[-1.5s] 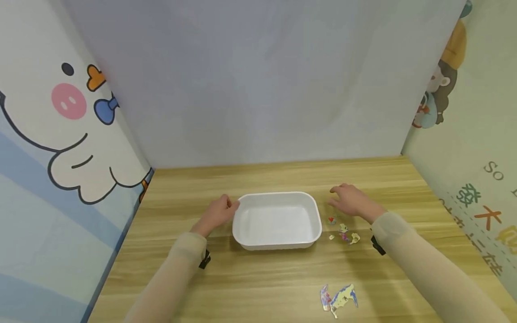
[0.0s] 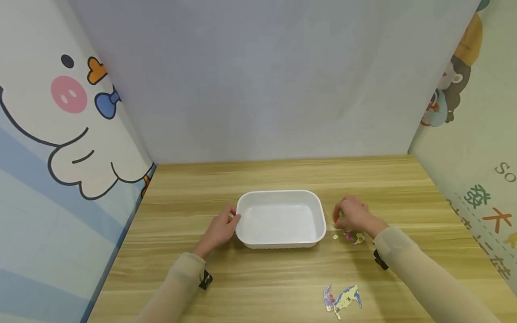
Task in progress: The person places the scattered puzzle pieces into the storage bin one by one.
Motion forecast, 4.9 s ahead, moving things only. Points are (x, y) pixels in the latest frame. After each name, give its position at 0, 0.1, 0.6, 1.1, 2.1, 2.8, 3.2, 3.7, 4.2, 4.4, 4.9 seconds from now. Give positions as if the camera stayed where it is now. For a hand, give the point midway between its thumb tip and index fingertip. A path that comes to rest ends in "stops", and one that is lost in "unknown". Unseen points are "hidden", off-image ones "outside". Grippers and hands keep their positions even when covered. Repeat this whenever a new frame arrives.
red and green puzzle piece: (337, 221) (337, 221) (337, 221) (336, 221) (334, 222) (323, 200) (304, 197) (280, 203) (263, 211) (259, 212) (254, 215)
right hand: (328, 220) (328, 220) (327, 221) (327, 221) (326, 216) (317, 194) (300, 193) (276, 197) (260, 204) (255, 206) (251, 208)

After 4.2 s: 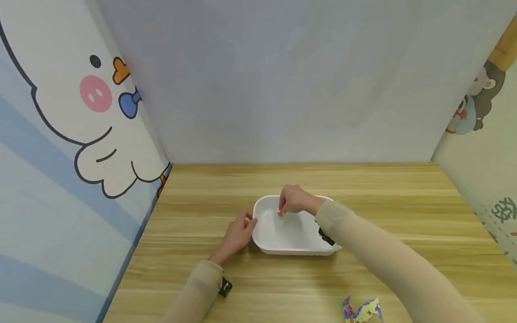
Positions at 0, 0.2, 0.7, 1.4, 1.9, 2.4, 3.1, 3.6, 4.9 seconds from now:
red and green puzzle piece: (280, 215) (276, 217) (270, 220) stops
right hand: (277, 208) (272, 210) (268, 212) (267, 210) (308, 194) (348, 205) (355, 222) stops

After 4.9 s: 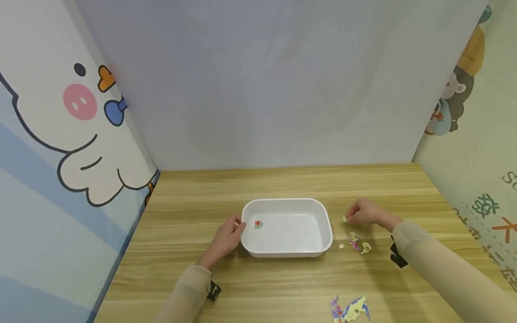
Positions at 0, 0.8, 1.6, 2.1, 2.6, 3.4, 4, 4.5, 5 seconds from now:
small pale green puzzle piece: (344, 219) (324, 207) (302, 209) (294, 215) (276, 219) (266, 223) stops
right hand: (339, 217) (320, 205) (299, 206) (292, 211) (274, 215) (265, 217) (266, 215) (282, 205) (301, 200)

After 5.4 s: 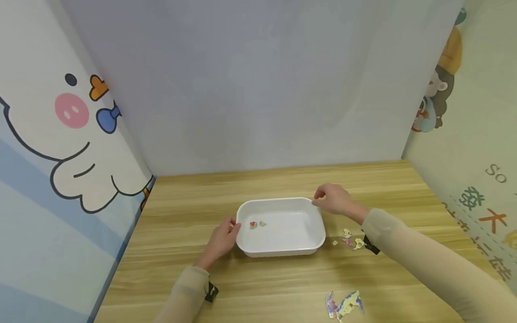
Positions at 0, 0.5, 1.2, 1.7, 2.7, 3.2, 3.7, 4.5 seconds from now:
yellow puzzle piece with dark spots: (347, 233) (347, 233) (347, 233) (349, 233) (344, 233) (344, 223) (334, 212) (298, 210)
right hand: (308, 198) (325, 206) (341, 225) (340, 231) (337, 227) (335, 216) (327, 205) (292, 203)

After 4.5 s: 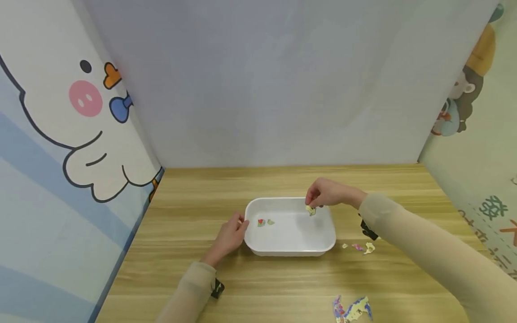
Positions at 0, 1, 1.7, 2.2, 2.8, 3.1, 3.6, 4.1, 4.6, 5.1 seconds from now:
yellow puzzle piece with dark spots: (310, 210) (283, 220) (279, 223) stops
right hand: (304, 203) (277, 214) (275, 213) (275, 214) (283, 205) (296, 197) (318, 192) (337, 201) (347, 234) (347, 241)

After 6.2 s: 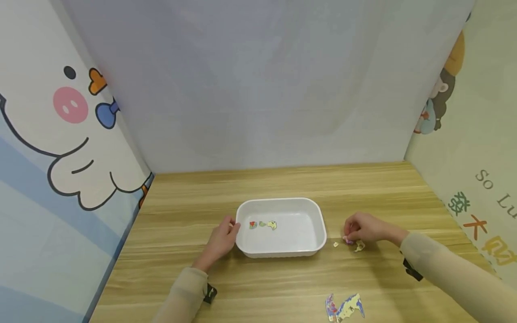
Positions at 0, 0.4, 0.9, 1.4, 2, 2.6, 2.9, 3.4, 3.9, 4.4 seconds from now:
pink and purple puzzle piece: (348, 240) (345, 233) (337, 216) (311, 212) (289, 218) (284, 225) stops
right hand: (338, 233) (337, 226) (328, 211) (304, 206) (282, 213) (276, 219) (276, 218) (276, 216) (285, 208) (305, 204)

